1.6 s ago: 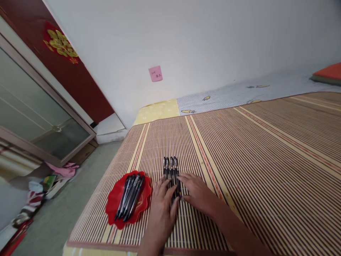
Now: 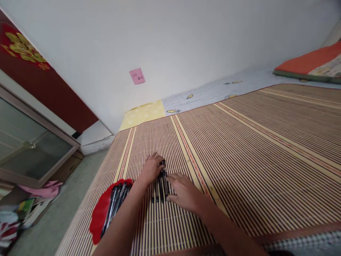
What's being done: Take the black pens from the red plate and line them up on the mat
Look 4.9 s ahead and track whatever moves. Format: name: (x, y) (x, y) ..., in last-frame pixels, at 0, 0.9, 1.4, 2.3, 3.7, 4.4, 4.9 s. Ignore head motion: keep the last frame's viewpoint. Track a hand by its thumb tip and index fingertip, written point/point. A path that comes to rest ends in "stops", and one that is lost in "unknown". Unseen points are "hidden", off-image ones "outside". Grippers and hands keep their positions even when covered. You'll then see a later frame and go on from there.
black pen: hidden hidden hidden (138, 178) (169, 191) (181, 193) (174, 193)
clear and black pen cap: hidden hidden hidden (139, 169) (167, 176) (179, 177) (171, 177)
right hand: (167, 199)/(164, 181) (174, 179)/(170, 174) (174, 177)/(171, 169) (181, 165)/(175, 158) (165, 173)/(162, 169) (176, 175)/(179, 169) (167, 175)/(174, 171)

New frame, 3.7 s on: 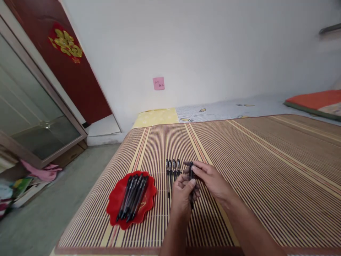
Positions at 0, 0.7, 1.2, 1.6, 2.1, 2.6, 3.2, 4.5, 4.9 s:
black pen: (191, 185) (202, 189) (197, 187) (207, 197) (204, 194) (204, 195) (195, 189) (200, 194) (201, 195)
clear and black pen cap: (191, 170) (202, 174) (196, 172) (195, 150) (184, 163) stops
left hand: (196, 178)/(191, 179) (202, 180)/(201, 189) (196, 179)/(197, 186) (205, 192)/(208, 196) (203, 189)/(204, 192) (203, 187)/(205, 192) (193, 180)/(192, 184) (198, 181)/(200, 190) (201, 182)/(202, 191)
right hand: (190, 166)/(184, 164) (199, 171)/(199, 168) (192, 169)/(196, 169) (191, 148)/(194, 149) (182, 160)/(185, 161) (184, 162)/(181, 161) (190, 156)/(190, 158) (196, 172)/(196, 174) (197, 171)/(197, 172)

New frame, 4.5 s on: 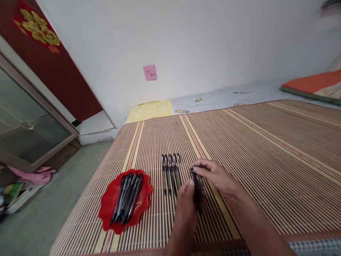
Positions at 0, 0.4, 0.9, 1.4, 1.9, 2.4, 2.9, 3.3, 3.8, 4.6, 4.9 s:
black pen: (197, 191) (198, 192) (199, 191) (202, 195) (196, 184) (195, 182) (193, 185) (185, 180) stops
left hand: (195, 178)/(197, 186) (198, 179)/(199, 187) (197, 179)/(200, 188) (205, 183)/(203, 193) (199, 179)/(195, 186) (189, 178)/(187, 180) (180, 179)/(182, 173) (177, 182)/(183, 174) (187, 188)/(190, 178) (183, 189)/(187, 182) (184, 189)/(187, 181)
right hand: (193, 168)/(192, 170) (194, 167)/(193, 167) (196, 166)/(193, 166) (201, 159)/(200, 157) (201, 156)/(201, 154) (196, 157)/(195, 156) (185, 166)/(187, 167) (181, 164)/(182, 166) (190, 173)/(185, 168) (193, 185)/(186, 175) (195, 194)/(185, 180)

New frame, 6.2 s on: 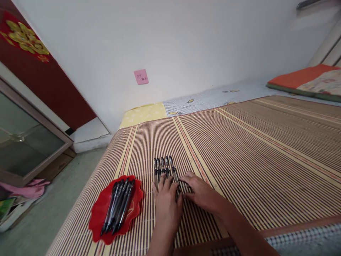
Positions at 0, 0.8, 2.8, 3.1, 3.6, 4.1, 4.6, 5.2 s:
black pen: hidden hidden (140, 185) (192, 179) (190, 179) (164, 182) (156, 182) (156, 183)
clear and black pen cap: hidden hidden (141, 171) (198, 168) (196, 168) (205, 161) (179, 159) (175, 160)
left hand: (176, 192)/(180, 184) (177, 191)/(180, 183) (143, 191)/(140, 199) (195, 181)/(186, 185) (198, 177)/(192, 182) (166, 171)/(166, 175) (156, 171)/(157, 176) (154, 173)/(156, 176)
right hand: (186, 194)/(178, 183) (187, 194)/(178, 182) (178, 180)/(173, 179) (195, 160)/(189, 161) (194, 163)/(193, 166) (205, 157)/(205, 158) (178, 156)/(180, 156) (174, 156)/(177, 158)

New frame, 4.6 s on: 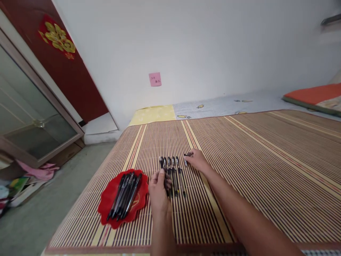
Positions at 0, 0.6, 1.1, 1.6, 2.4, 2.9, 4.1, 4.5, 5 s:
black pen: (164, 178) (163, 179) (163, 179) (163, 179) (162, 179) (161, 179) (165, 181) (179, 177) (190, 182)
left hand: (165, 167)/(164, 172) (163, 168)/(164, 173) (163, 168)/(164, 173) (163, 168)/(164, 173) (162, 168)/(162, 173) (163, 169)/(162, 174) (167, 170)/(166, 173) (188, 177)/(182, 177) (193, 176)/(193, 184)
right hand: (185, 157)/(187, 158) (181, 157)/(183, 159) (181, 158)/(182, 160) (181, 158)/(182, 160) (184, 164)/(183, 161) (186, 198)/(179, 184) (187, 187)/(183, 180) (189, 166)/(187, 166) (194, 168)/(195, 171)

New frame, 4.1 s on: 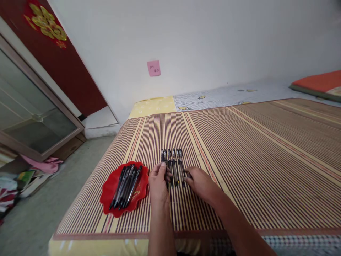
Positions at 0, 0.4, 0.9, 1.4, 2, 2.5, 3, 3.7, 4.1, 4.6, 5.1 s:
black pen: (165, 172) (179, 168) (190, 173) (193, 175) (196, 176) (183, 178) (189, 176) (194, 174) (189, 173) (188, 172) (192, 173)
thin pen refill: hidden hidden hidden hidden hidden (217, 154) (194, 163) (201, 174) (195, 174) (194, 171) hidden
left hand: (167, 162)/(165, 165) (188, 168)/(182, 169) (193, 167)/(193, 175) (195, 167)/(194, 173) (199, 169)/(196, 178) (188, 167)/(186, 173) (191, 164)/(188, 169) (171, 164)/(171, 163) (169, 164)/(170, 165) (170, 165)/(171, 164) (180, 172)/(183, 168)
right hand: (187, 178)/(183, 171) (189, 158)/(187, 158) (194, 159)/(196, 163) (195, 159)/(195, 162) (199, 156)/(196, 158) (228, 142)/(227, 143) (194, 152)/(192, 155) (189, 154)/(193, 159) (184, 157)/(190, 161) (185, 156)/(191, 160) (187, 158)/(190, 160)

